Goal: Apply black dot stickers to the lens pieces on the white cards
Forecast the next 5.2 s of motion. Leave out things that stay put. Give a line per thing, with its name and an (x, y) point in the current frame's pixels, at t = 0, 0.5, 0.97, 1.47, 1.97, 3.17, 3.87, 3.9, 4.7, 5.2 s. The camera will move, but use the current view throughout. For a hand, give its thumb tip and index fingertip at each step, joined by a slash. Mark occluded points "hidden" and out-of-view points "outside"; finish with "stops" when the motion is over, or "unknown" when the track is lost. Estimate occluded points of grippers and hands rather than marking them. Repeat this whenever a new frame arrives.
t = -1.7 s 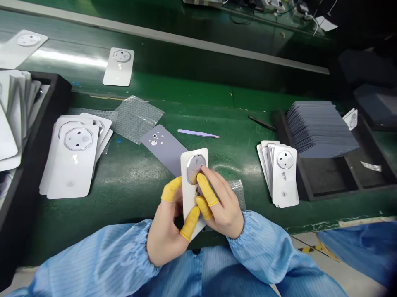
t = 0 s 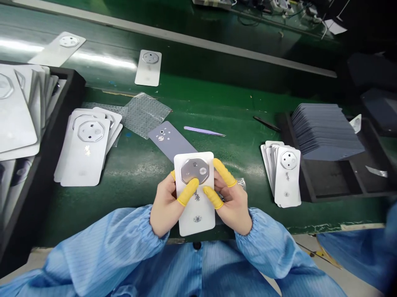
white card with round lens piece: (195, 193) (179, 179) (188, 210) (188, 211) hidden (196, 196) (195, 191) (201, 189) (288, 176) (288, 176)
white card with round lens piece: (148, 68) (148, 68) (148, 68) (148, 68) (148, 68) (148, 68) (148, 68) (148, 68) (194, 76) (202, 100)
clear sheet with black dot stickers: (239, 186) (223, 202) (218, 205) (225, 199) (233, 191) (233, 191) (233, 191) (233, 191) (233, 191) (239, 204)
left hand: (200, 183)/(196, 175) (188, 173)/(185, 155) (208, 197)/(212, 195) (202, 195)/(208, 196) unknown
right hand: (205, 191)/(211, 163) (227, 193)/(226, 190) (219, 195)/(212, 190) (211, 192)/(205, 188) (220, 178)/(217, 172) (195, 200)/(186, 182) (204, 182)/(212, 153) (214, 181)/(222, 151) (242, 191)/(247, 176) (246, 188)/(243, 163)

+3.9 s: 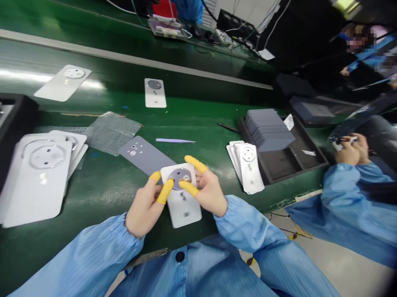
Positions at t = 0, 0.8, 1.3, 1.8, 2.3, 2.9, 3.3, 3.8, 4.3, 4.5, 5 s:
white card with round lens piece: (181, 195) (251, 167) stops
white card with round lens piece: (155, 92) (160, 94) (163, 114) (179, 186) (181, 177) (167, 175) (175, 184) (176, 182) (171, 182) (154, 166) (174, 191)
clear sheet with black dot stickers: (200, 184) (200, 184) (206, 193) (191, 195) (186, 182) (195, 201) (195, 201) (195, 201) (195, 201) (195, 201) (193, 191)
left hand: (172, 186)/(168, 174) (164, 93)/(152, 88) (172, 126)/(171, 125) (191, 193)/(189, 190) (186, 197)/(191, 188) (178, 188)/(145, 155) (184, 203)/(150, 169) (186, 205)/(170, 169) (186, 206)/(171, 169) (169, 185)/(137, 150) (190, 197)/(186, 185)
right hand: (186, 181)/(191, 154) (216, 187)/(217, 173) (213, 181)/(211, 161) (193, 189)/(188, 186) (192, 188)/(186, 183) (210, 182)/(205, 178) (192, 177)/(179, 172) (185, 188)/(177, 177) (181, 190)/(173, 171) (195, 179)/(195, 162) (198, 173)/(197, 170)

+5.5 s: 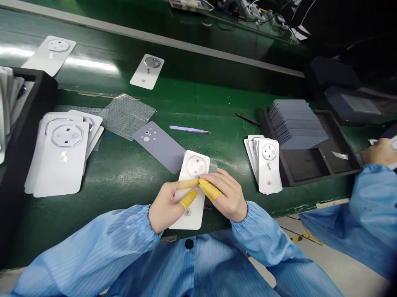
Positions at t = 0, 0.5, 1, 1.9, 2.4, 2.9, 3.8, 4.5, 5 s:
white card with round lens piece: (190, 190) (183, 181) (190, 183) (187, 186) (268, 163) (270, 165) stops
white card with round lens piece: (147, 71) (147, 71) (147, 71) (147, 71) (147, 71) (147, 71) (147, 71) (147, 71) (174, 100)
clear sheet with black dot stickers: (206, 185) (201, 185) (212, 181) (212, 181) (212, 181) (207, 188) (192, 193) (210, 196) (212, 192)
left hand: (201, 195)/(204, 189) (190, 186)/(191, 178) (191, 190)/(180, 157) (187, 193)/(182, 159) (189, 195)/(196, 175) (186, 188)/(195, 180) (203, 194)/(196, 184) (200, 191)/(190, 158) unknown
right hand: (209, 188)/(200, 185) (208, 190)/(203, 188) (203, 171)/(194, 164) (190, 191)/(184, 167) (264, 155)/(271, 139) (225, 190)/(226, 171) (208, 196)/(201, 192) (213, 192)/(208, 191) (225, 178)/(224, 178)

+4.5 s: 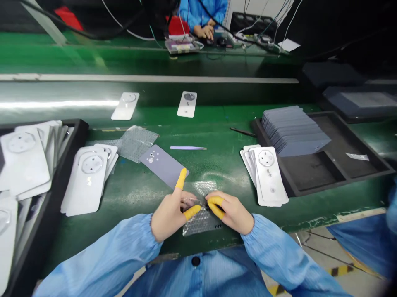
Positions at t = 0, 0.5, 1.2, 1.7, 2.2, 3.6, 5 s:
white card with round lens piece: (187, 104) (188, 121) (188, 154) (194, 203) (195, 201) (179, 197) (190, 225)
clear sheet with black dot stickers: (202, 209) (204, 205) (204, 205) (204, 205) (204, 205) (204, 205) (195, 195)
right hand: (211, 206)/(206, 204) (222, 191)/(219, 191) (227, 180)/(225, 175) (198, 202)/(190, 189) (199, 205)/(192, 190) (202, 197)/(203, 176) (210, 202)/(202, 200)

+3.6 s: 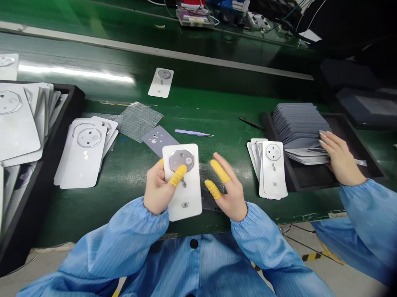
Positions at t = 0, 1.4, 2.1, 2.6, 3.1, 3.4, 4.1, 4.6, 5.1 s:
white card with round lens piece: (183, 181) (192, 207) (187, 197) (185, 187) (187, 185) (186, 186) (191, 185) (185, 189) (187, 187)
clear sheet with black dot stickers: (210, 193) (199, 181) (212, 185) stops
left hand: (188, 166)/(181, 159) (205, 194)/(207, 191) (196, 179)/(173, 149) (202, 191)/(193, 159) (197, 200)/(198, 183) (195, 200)/(194, 194) (203, 193)/(201, 169) (198, 197)/(199, 176) (201, 188)/(200, 171)
right hand: (207, 183)/(211, 162) (213, 190)/(206, 187) (220, 179)/(216, 175) (202, 186)/(189, 176) (199, 190)/(192, 177) (193, 198)/(188, 173) (204, 184)/(199, 172) (200, 179)/(196, 174) (220, 168)/(225, 154)

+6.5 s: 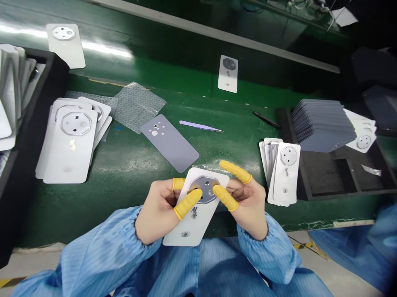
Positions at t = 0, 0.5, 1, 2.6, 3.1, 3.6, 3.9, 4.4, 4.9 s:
white card with round lens piece: (195, 207) (196, 209) (200, 203) (291, 168) stops
white card with round lens piece: (228, 73) (228, 73) (228, 73) (251, 74) (247, 82) (167, 171) (179, 192) (204, 261) (203, 227)
clear sheet with black dot stickers: (220, 188) (220, 188) (220, 188) (220, 188) (220, 188) (215, 194) (217, 198) (215, 219) (217, 204)
left hand: (207, 197)/(210, 193) (206, 196)/(204, 200) (207, 188)/(205, 193) (248, 82)/(241, 68) (239, 106)/(237, 93) (183, 159)/(161, 124) (190, 173)/(189, 167) (219, 205)/(216, 206) (214, 200)/(213, 198)
right hand: (216, 189)/(221, 165) (213, 190)/(214, 165) (205, 194)/(214, 158) outside (290, 197)/(290, 164) (212, 204)/(215, 180) (231, 205)/(220, 203) (249, 218)/(230, 234) (229, 189)/(230, 157)

